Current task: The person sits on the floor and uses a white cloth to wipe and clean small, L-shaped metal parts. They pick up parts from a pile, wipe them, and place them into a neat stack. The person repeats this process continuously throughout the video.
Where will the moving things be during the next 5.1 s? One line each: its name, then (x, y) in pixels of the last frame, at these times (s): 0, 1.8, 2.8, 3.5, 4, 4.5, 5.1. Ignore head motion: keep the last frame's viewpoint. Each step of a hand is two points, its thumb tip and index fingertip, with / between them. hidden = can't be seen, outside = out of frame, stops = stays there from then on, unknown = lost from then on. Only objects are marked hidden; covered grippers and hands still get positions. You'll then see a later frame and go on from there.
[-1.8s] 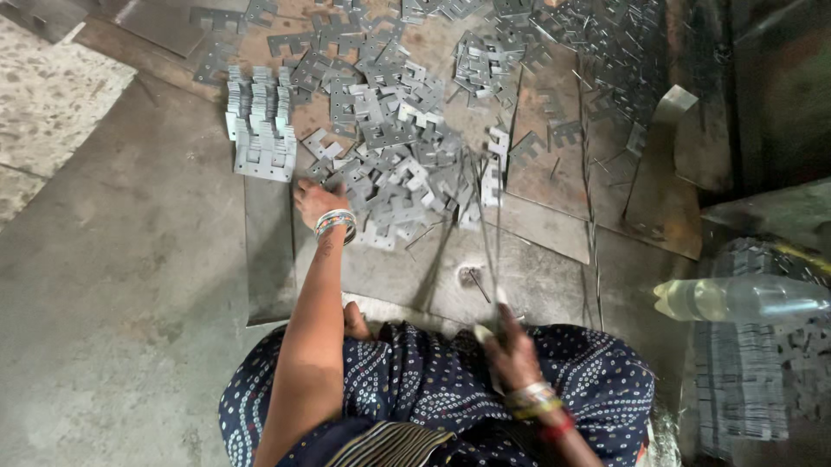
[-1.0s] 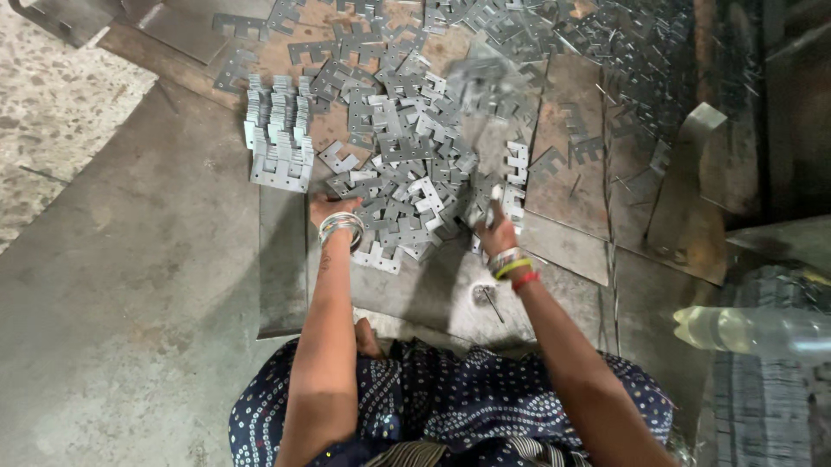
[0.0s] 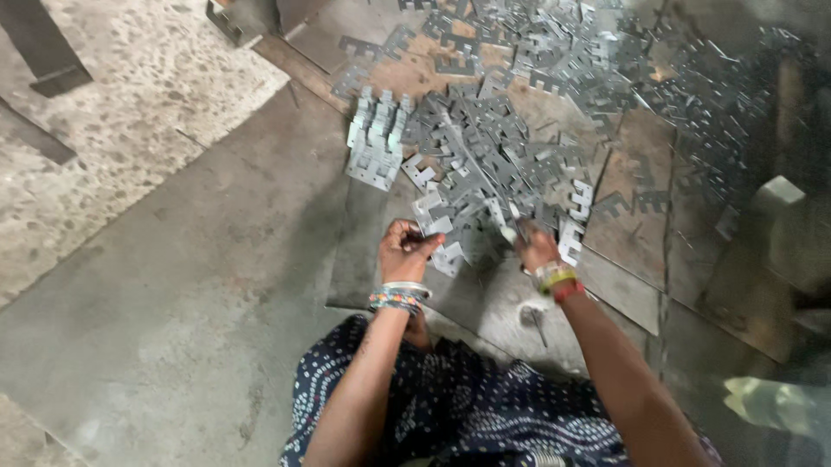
long bent metal wire rake: (486, 182) (604, 304) stops
small bunch of E-shaped metal plates: (435, 223) (445, 241) hidden hidden hidden hidden hidden
left hand: (441, 237)/(418, 233) (464, 245)/(445, 234) (523, 429)/(522, 413) outside (619, 434)/(619, 423) outside (505, 446)/(496, 405)
right hand: (516, 238)/(517, 218) (506, 141)/(507, 114) outside outside outside outside outside/(671, 423)

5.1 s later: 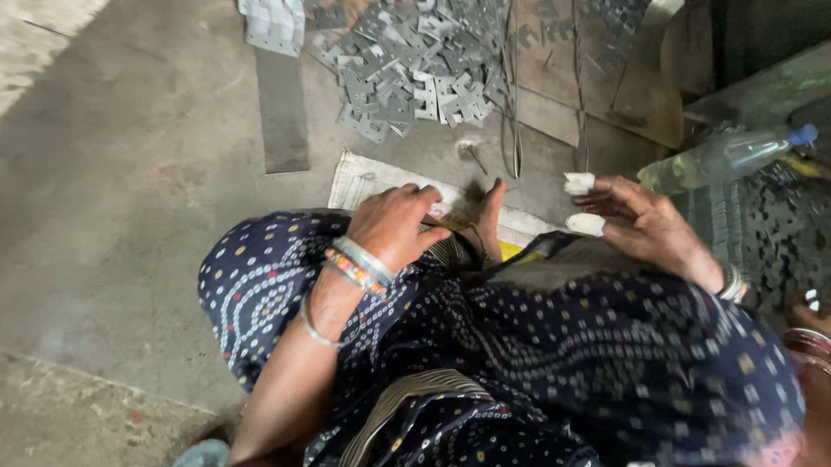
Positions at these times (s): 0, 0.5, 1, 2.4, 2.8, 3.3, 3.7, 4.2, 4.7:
long bent metal wire rake: (512, 88) (512, 88) (550, 76) (499, 26) stops
stack of E-shaped metal plates: hidden hidden hidden (483, 140) (429, 177) (429, 190) (415, 176) (422, 179) (415, 177)
left hand: (447, 234)/(434, 204) (422, 170)/(411, 150) (381, 168)/(377, 165) (423, 181)/(428, 184) (393, 161)/(420, 168) (401, 176)/(420, 177) (397, 172)/(396, 161) (383, 160)/(408, 180) (380, 146)/(401, 151)
right hand: (603, 230)/(585, 182) (602, 85)/(604, 61) (552, 146)/(570, 119) (492, 153)/(493, 134) (467, 163)/(463, 145) (447, 192)/(445, 167) (440, 194)/(432, 177) (435, 169)/(423, 156) (451, 166)/(436, 142)

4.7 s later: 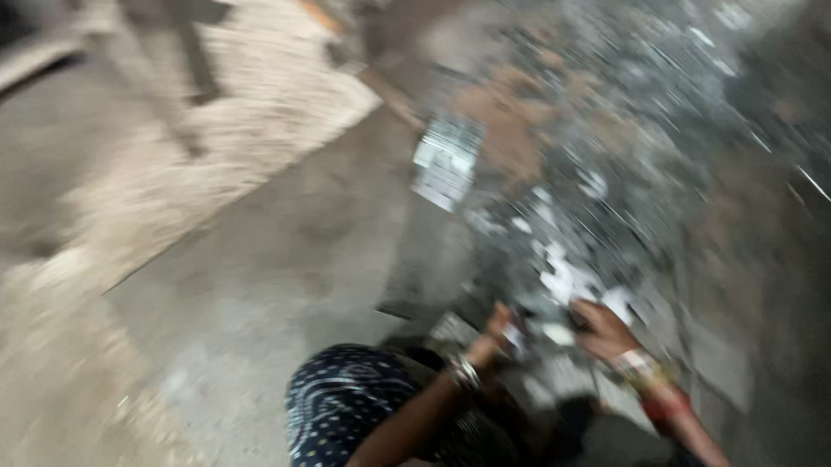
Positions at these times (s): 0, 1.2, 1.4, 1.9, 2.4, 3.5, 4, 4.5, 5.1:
stack of E-shaped metal plates: (530, 335) (517, 327) (524, 327) (520, 325) (520, 325) (521, 332) (517, 327) (509, 325) (517, 324)
left hand: (506, 298)/(524, 301) (515, 310)/(529, 320) (521, 305)/(539, 320) (516, 312)/(533, 323) (521, 305)/(537, 316) (513, 301)/(540, 321) (514, 302)/(532, 316) (510, 336)/(510, 327) (511, 329)/(512, 320)
right hand: (573, 337)/(566, 304) (642, 344)/(652, 332) (622, 351)/(612, 330) (643, 328)/(664, 290) (617, 353)/(605, 327) (610, 333)/(629, 324) (624, 336)/(626, 327) (615, 328)/(634, 319) (560, 328)/(569, 317)

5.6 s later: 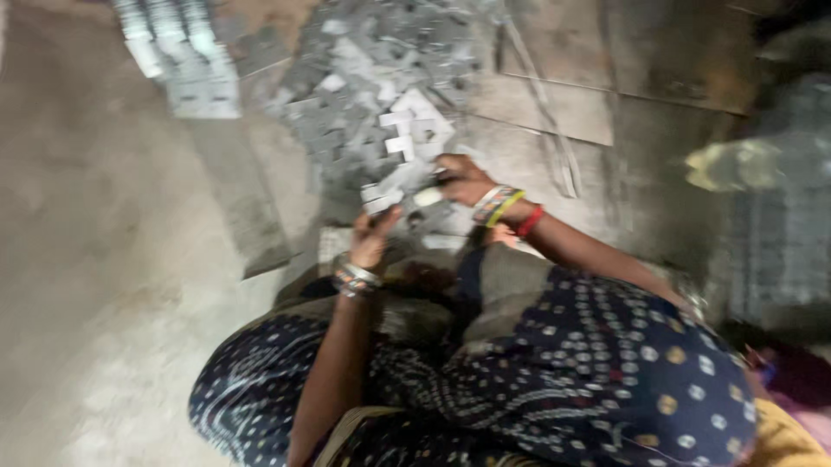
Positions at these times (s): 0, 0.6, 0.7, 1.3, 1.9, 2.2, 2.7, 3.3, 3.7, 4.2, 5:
stack of E-shaped metal plates: (390, 201) (378, 212) (380, 212) (393, 216) (368, 218) (371, 212) (377, 201) (370, 201) (358, 215) (351, 211) (366, 219)
E-shaped metal plate: hidden hidden hidden hidden (405, 174) (416, 162) (400, 192) hidden hidden hidden hidden
E-shaped metal plate: hidden hidden hidden hidden hidden hidden (410, 165) (398, 187) (428, 190) (414, 165) hidden
left hand: (396, 211)/(396, 205) (342, 196)/(386, 186) (343, 197)/(384, 186) (362, 189)/(390, 185) (354, 198)/(373, 193) (368, 197)/(374, 188) (400, 215)/(383, 192) (398, 211)/(374, 181) (367, 200)/(356, 189) (367, 210)/(359, 201) (353, 200)/(359, 193)
right hand: (439, 192)/(432, 167) (465, 172)/(491, 135) (462, 175)/(492, 134) (450, 169)/(423, 160) (430, 176)/(421, 157) (443, 169)/(444, 160) (432, 173)/(413, 145) (432, 183)/(420, 172) (442, 160)/(441, 159) outside (430, 183)/(420, 165)

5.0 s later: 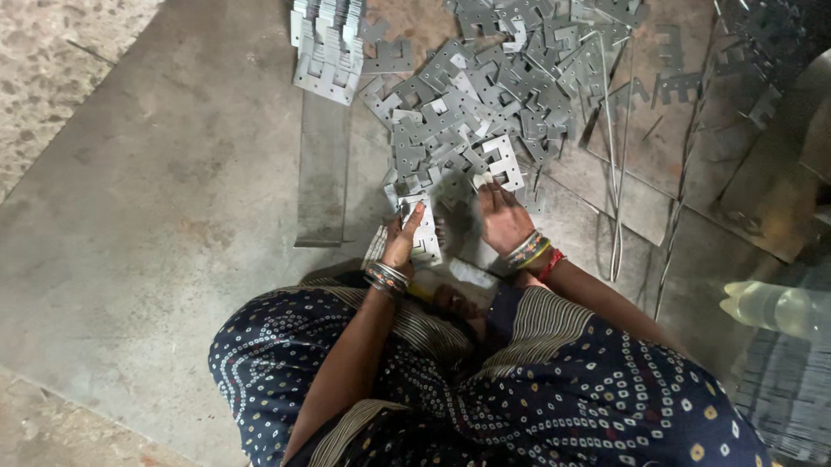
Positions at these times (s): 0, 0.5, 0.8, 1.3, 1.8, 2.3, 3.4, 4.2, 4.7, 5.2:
stack of E-shaped metal plates: (419, 230) (425, 228) (427, 224) (415, 222) (385, 221) (394, 221) (402, 227) (400, 225) (407, 231) (398, 231)
left hand: (417, 208)/(420, 204) (394, 201)/(442, 210) (397, 199)/(439, 207) (380, 196)/(427, 193) (373, 202)/(387, 201) (371, 202)/(396, 201) (379, 198)/(408, 203) (393, 205)/(413, 205) (398, 210)/(410, 206) (357, 204)/(402, 203)
right hand: (488, 217)/(485, 198) (508, 171)/(523, 147) (506, 190)/(510, 176) (515, 205)/(510, 191) (442, 204)/(431, 180) (468, 221)/(457, 201) (476, 212)/(456, 190) (489, 206)/(485, 189) (457, 248)/(447, 225) (472, 218)/(460, 199)

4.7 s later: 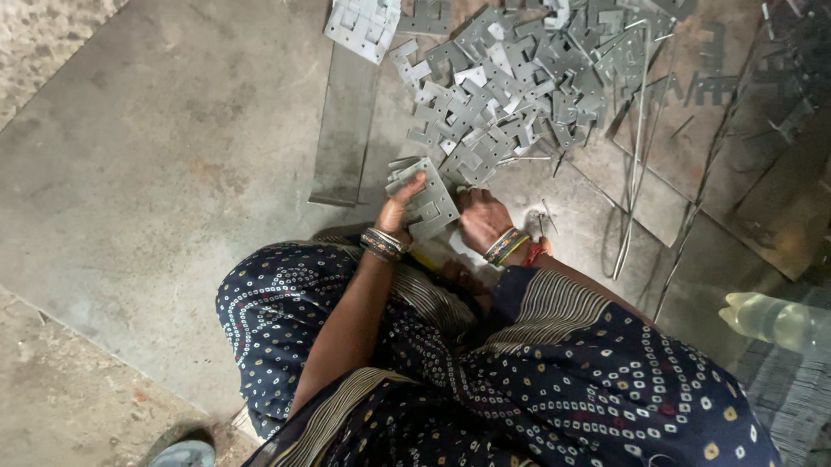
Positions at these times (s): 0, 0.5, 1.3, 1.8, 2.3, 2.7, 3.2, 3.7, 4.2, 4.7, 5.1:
stack of E-shaped metal plates: (425, 197) (418, 195) (423, 196) (422, 190) (420, 195) (418, 194) (420, 200) (414, 196) (420, 195) (424, 193) (441, 214)
left hand: (419, 174)/(430, 173) (380, 161)/(425, 167) (415, 178)/(431, 179) (391, 160)/(422, 159) (395, 163)/(436, 174) (397, 162)/(428, 174) (414, 169)/(435, 174) (389, 162)/(422, 171) (382, 159)/(422, 165) (411, 165)/(436, 172) (445, 185)/(458, 184)
right hand: (471, 221)/(465, 197) (492, 193)/(482, 171) (505, 158)/(488, 138) (508, 155)/(502, 139) (489, 159)/(473, 136) (515, 190)/(496, 169) (502, 160)/(509, 139) (464, 171)/(451, 144) (493, 154)/(474, 137) (533, 154)/(526, 148) (539, 209)/(518, 191)

